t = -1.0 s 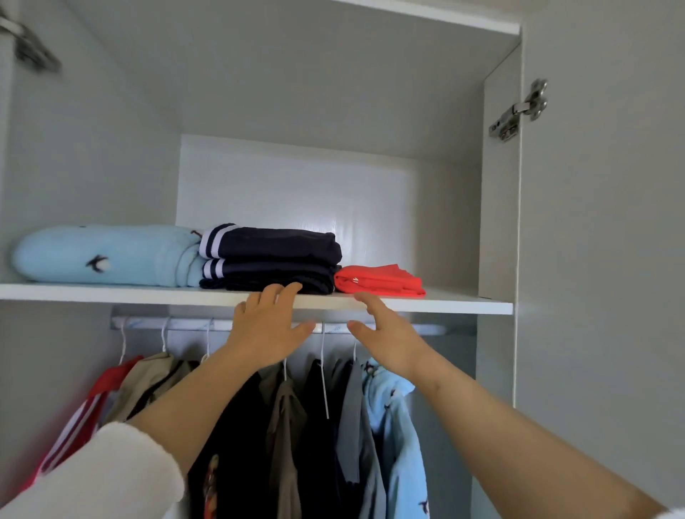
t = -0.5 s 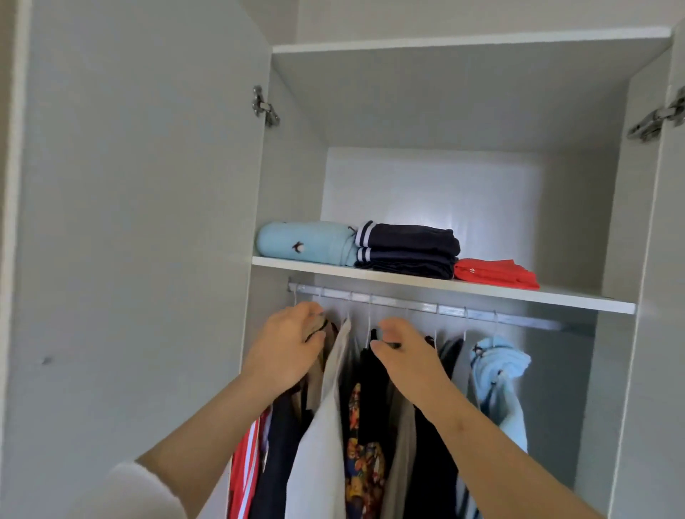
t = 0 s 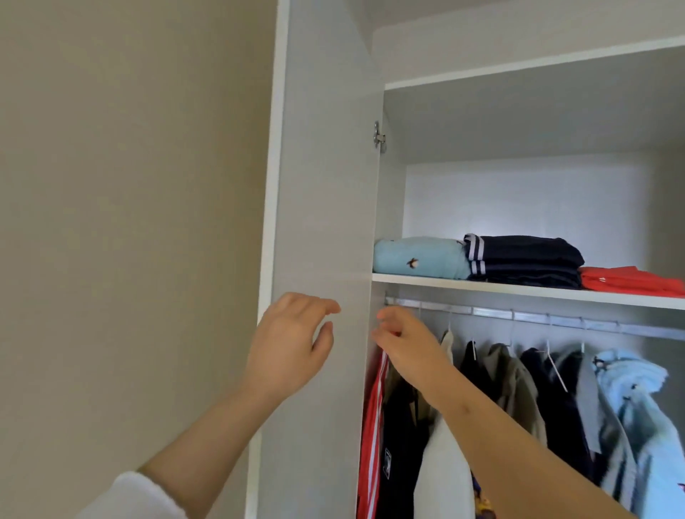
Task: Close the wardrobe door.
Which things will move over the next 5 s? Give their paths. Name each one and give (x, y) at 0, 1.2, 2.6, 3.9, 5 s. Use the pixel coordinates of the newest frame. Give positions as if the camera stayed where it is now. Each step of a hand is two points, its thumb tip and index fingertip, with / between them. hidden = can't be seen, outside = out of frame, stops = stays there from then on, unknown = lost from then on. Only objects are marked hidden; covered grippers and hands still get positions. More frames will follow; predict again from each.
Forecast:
white wardrobe door with black knob: (319, 257) (421, 290) (592, 320) (463, 297) (436, 296)
white wardrobe door with black knob: outside outside outside outside (661, 308)
left hand: (325, 319)/(334, 312) (475, 391)/(435, 324) outside (573, 354)/(543, 310) (542, 378)/(513, 323)
right hand: (371, 326)/(372, 315) (523, 361)/(520, 354) outside (646, 387)/(636, 386) (565, 347)/(564, 351)

